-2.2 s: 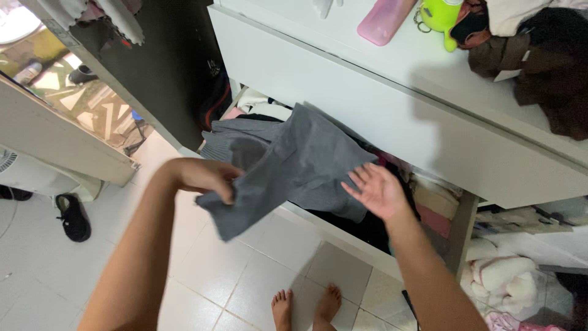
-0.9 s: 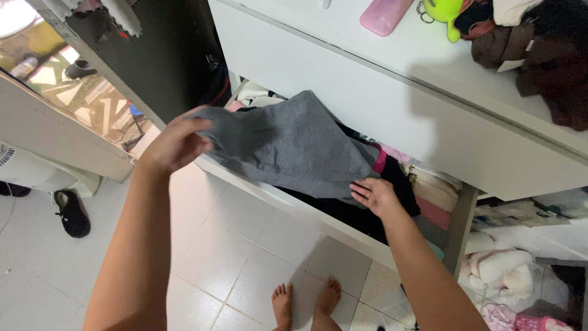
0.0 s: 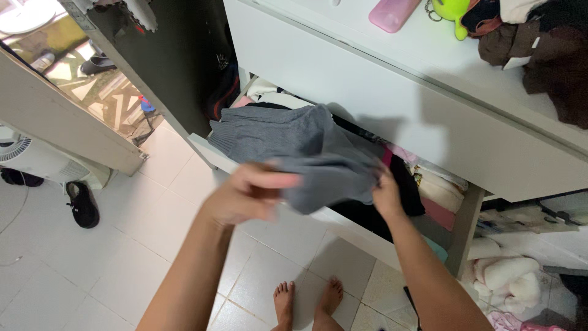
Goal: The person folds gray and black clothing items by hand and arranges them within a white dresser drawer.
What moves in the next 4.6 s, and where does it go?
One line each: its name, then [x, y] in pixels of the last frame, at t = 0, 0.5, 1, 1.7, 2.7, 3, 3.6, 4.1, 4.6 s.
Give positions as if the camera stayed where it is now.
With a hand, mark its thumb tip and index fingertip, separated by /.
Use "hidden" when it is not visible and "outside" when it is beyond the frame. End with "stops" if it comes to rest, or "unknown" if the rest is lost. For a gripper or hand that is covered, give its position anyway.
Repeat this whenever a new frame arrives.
gray knit sweater: [299, 154] [310, 161] [297, 154] [297, 156] [300, 167] [329, 173] [289, 183] [293, 182] [308, 174]
left hand: [271, 223]/[290, 184] [368, 253]/[372, 246] [220, 146]/[215, 139] [227, 130]/[205, 129] [211, 143]/[211, 136] [225, 146]/[238, 150] [233, 153]/[255, 160] [255, 159]/[247, 164] [245, 145]/[243, 144]
right hand: [368, 181]/[371, 163] [378, 156]/[382, 148] [364, 162]/[381, 148] [367, 178]/[383, 181] [397, 174]/[393, 181] [409, 170]/[404, 169] [253, 192]/[263, 166] [319, 189]/[347, 179] [347, 151]/[335, 151]

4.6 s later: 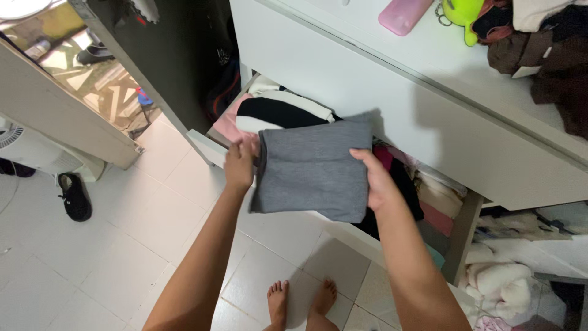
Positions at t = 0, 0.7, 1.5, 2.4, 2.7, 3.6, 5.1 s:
gray knit sweater: [312, 171] [335, 207] [355, 184] [301, 150] [298, 147] [291, 152] [296, 159]
left hand: [249, 140]/[247, 138] [360, 169]/[356, 159] [356, 163]/[335, 145] [286, 145]/[268, 147] [280, 137]/[264, 139] [300, 143]/[291, 111] [309, 128]/[300, 104]
right hand: [354, 149]/[340, 149] [391, 145]/[368, 151] [367, 161]/[367, 148] [334, 157]/[331, 150] [314, 157]/[331, 138] [331, 138]/[322, 139] [309, 223]/[310, 211]

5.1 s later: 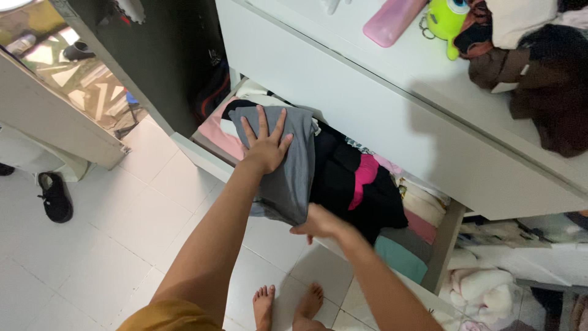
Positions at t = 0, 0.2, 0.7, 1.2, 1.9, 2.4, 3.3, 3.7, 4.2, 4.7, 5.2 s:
gray knit sweater: [280, 165] [282, 160] [277, 157] [291, 154] [287, 163] [313, 102] [305, 149] [306, 150] [282, 97] [279, 110] [270, 100]
left hand: [293, 136]/[285, 110] [300, 142]/[285, 113] [270, 131]/[281, 128] [308, 214]/[318, 175] [273, 145]/[262, 144] [290, 131]/[277, 95] [282, 129]/[260, 140] [267, 141]/[265, 146] [261, 73]/[240, 63] [307, 140]/[302, 105] [322, 149]/[331, 136]
right hand: [293, 231]/[294, 218] [301, 169]/[297, 167] [290, 166]/[290, 151] [314, 136]/[332, 100] [300, 161]/[310, 143] [339, 115]/[342, 92] [336, 134]/[332, 149] [350, 132]/[350, 137] [311, 104]/[327, 107] [320, 156]/[320, 148] [357, 197]/[355, 192]

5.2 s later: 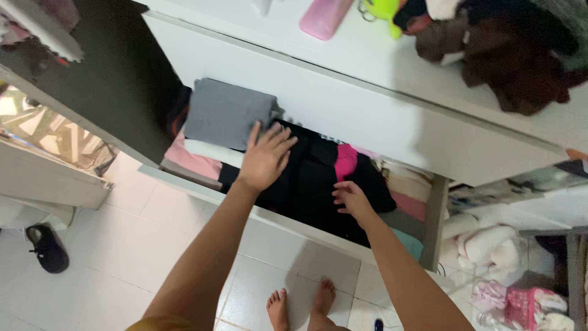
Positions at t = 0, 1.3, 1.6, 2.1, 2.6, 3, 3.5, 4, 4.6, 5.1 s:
black sleeveless top: [335, 202] [347, 198] [359, 196] [311, 179] [271, 183] [256, 190] [275, 209] [283, 212] [304, 175] [347, 143]
left hand: [288, 154]/[294, 139] [326, 195]/[330, 191] [345, 204]/[340, 175] [280, 175]/[276, 174] [211, 183]/[215, 182] [213, 184]/[213, 182] [230, 211]/[230, 207] [239, 223]/[237, 227] [233, 144]/[243, 145] [271, 90]/[276, 98]
right hand: [339, 192]/[336, 187] [381, 168]/[384, 163] [373, 171]/[373, 163] [346, 195]/[341, 189] [312, 202]/[323, 183] [280, 168]/[291, 157] [314, 188]/[324, 193] [328, 203]/[338, 211] [364, 140]/[360, 145] [428, 94]/[424, 104]

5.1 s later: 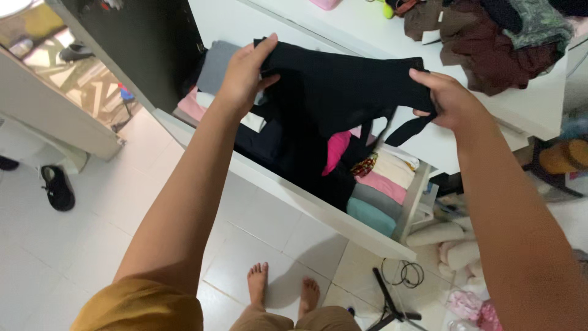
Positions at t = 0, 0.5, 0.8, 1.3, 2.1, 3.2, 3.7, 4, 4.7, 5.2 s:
black sleeveless top: [331, 97] [329, 197] [329, 208] [339, 201] [338, 198] [348, 195] [335, 199] [341, 199] [340, 188] [354, 170]
white dresser drawer: [280, 189] [280, 189] [280, 189] [280, 189] [280, 189] [278, 185] [280, 197] [283, 200] [290, 196] [290, 196]
left hand: [271, 40]/[276, 53] [280, 226]/[275, 234] [280, 234]/[270, 216] [286, 210]/[285, 210] [340, 205]/[330, 166] [295, 199]/[295, 180] [292, 207]/[292, 193] [294, 215]/[292, 193] [330, 182]/[328, 158] [334, 134]/[330, 133]
right hand: [414, 72]/[411, 82] [377, 202]/[371, 184] [378, 223]/[371, 219] [384, 212]/[387, 217] [353, 180]/[351, 170] [378, 192]/[362, 188] [361, 220]/[353, 219] [363, 203]/[359, 192] [347, 162]/[349, 161] [384, 117]/[384, 119]

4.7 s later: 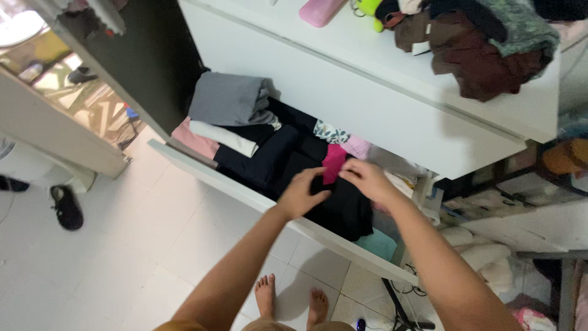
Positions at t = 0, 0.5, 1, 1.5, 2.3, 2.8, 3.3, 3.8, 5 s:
black sleeveless top: [335, 200] [349, 183] [338, 173] [323, 173] [336, 197] [336, 227] [327, 208] [322, 211] [327, 216]
left hand: [325, 195]/[322, 171] [328, 147]/[324, 145] [318, 160]/[313, 153] [282, 133]/[271, 127] [299, 211]/[278, 214] [299, 231]/[292, 235] [284, 195]/[282, 182] [297, 171]/[299, 164] [294, 202]/[272, 192]
right hand: [341, 174]/[344, 173] [378, 129]/[378, 131] [380, 101]/[379, 106] [380, 139]/[380, 134] [386, 202]/[379, 195] [372, 234]/[370, 236] [363, 207]/[365, 198] [340, 190]/[332, 175] [354, 227]/[350, 212]

